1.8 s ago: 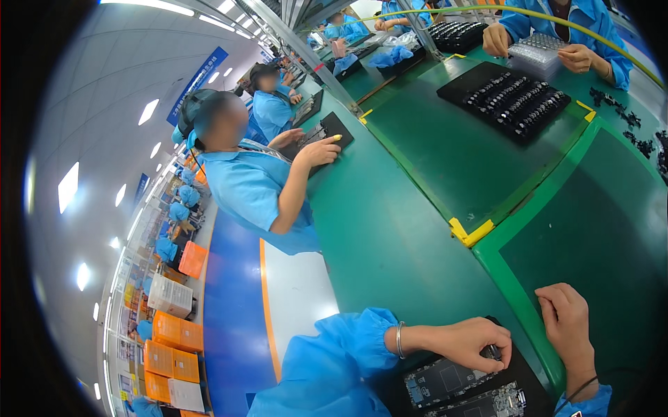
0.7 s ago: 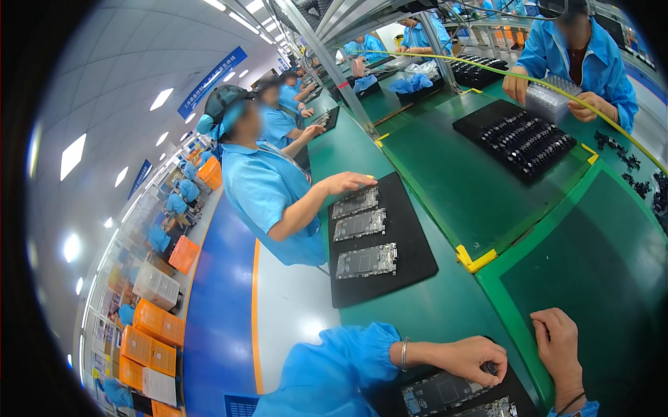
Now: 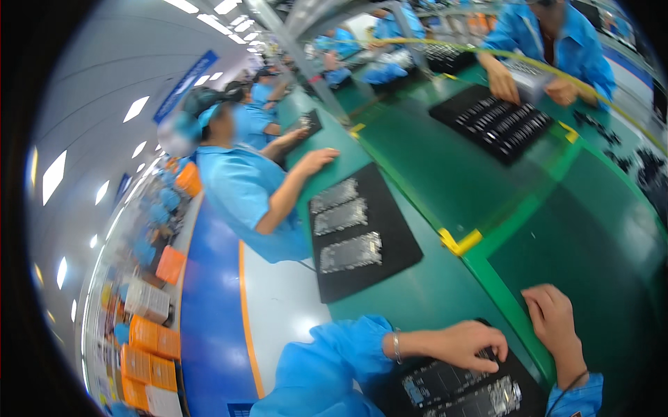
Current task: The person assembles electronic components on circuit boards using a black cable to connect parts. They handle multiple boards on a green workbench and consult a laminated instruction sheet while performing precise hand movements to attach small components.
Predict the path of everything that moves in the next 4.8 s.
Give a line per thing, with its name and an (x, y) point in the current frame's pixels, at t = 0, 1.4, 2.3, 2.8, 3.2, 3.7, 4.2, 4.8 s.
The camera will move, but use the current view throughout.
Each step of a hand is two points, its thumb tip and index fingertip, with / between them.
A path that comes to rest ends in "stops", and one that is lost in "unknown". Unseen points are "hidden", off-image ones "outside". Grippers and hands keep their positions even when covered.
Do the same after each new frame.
phone circuit board: (480, 402) outside outside (486, 398) stops
left hand: (491, 367)/(498, 355) (472, 412)/(491, 413) outside outside/(552, 397) outside outside outside outside
right hand: (530, 301)/(529, 295) outside/(505, 409) outside outside outside outside outside outside

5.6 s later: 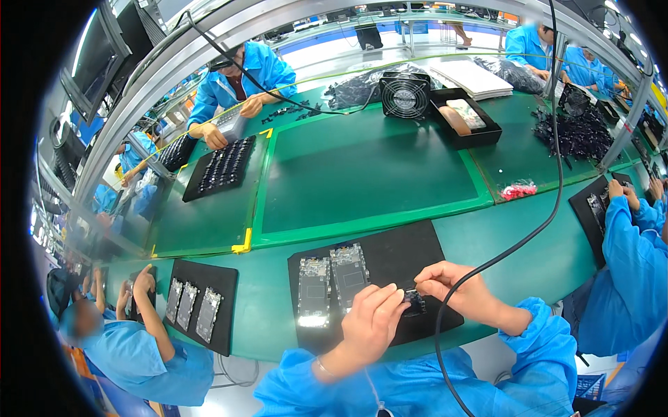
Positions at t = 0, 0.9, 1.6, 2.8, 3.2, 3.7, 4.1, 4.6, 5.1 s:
phone circuit board: (314, 292) (314, 292) (314, 292) (314, 292) (309, 302) (304, 307) (305, 309) (314, 299) (321, 301)
phone circuit board: (351, 276) (351, 276) (341, 301) (362, 293) stops
phone circuit board: (412, 302) (414, 285) stops
left hand: (404, 306)/(400, 294) (415, 261)/(408, 231) (342, 290)/(337, 260) (362, 266)/(360, 236) (321, 289)/(313, 263) unknown
right hand: (424, 286)/(419, 280) (448, 217)/(448, 219) (351, 260)/(352, 260) (392, 222)/(392, 224) (349, 262)/(349, 264) (317, 273)/(317, 273) (317, 272)/(316, 273) (475, 206)/(477, 202) (535, 222)/(532, 210)

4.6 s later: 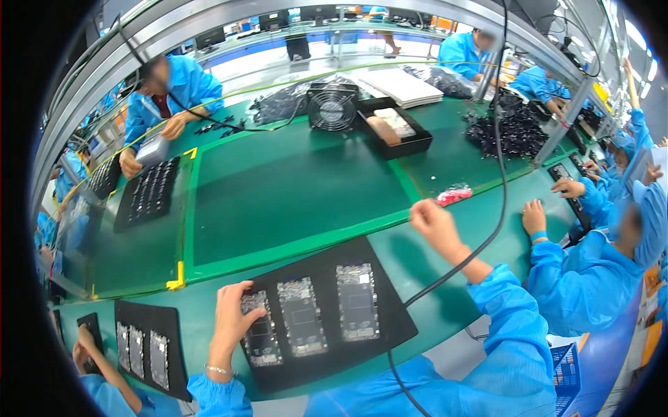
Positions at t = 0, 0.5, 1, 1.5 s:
phone circuit board: (260, 328) (267, 330) (449, 256) hidden
phone circuit board: (302, 317) (302, 317) (477, 248) hidden
black foam tray: (322, 315) (322, 315) (462, 248) (436, 228)
left hand: (262, 314)/(250, 285) (255, 355)/(240, 330) (390, 292)/(375, 265) (122, 341)/(117, 346)
right hand: (413, 216)/(414, 212) (475, 225)/(471, 213) (442, 265)/(434, 255) (349, 335)/(319, 317)

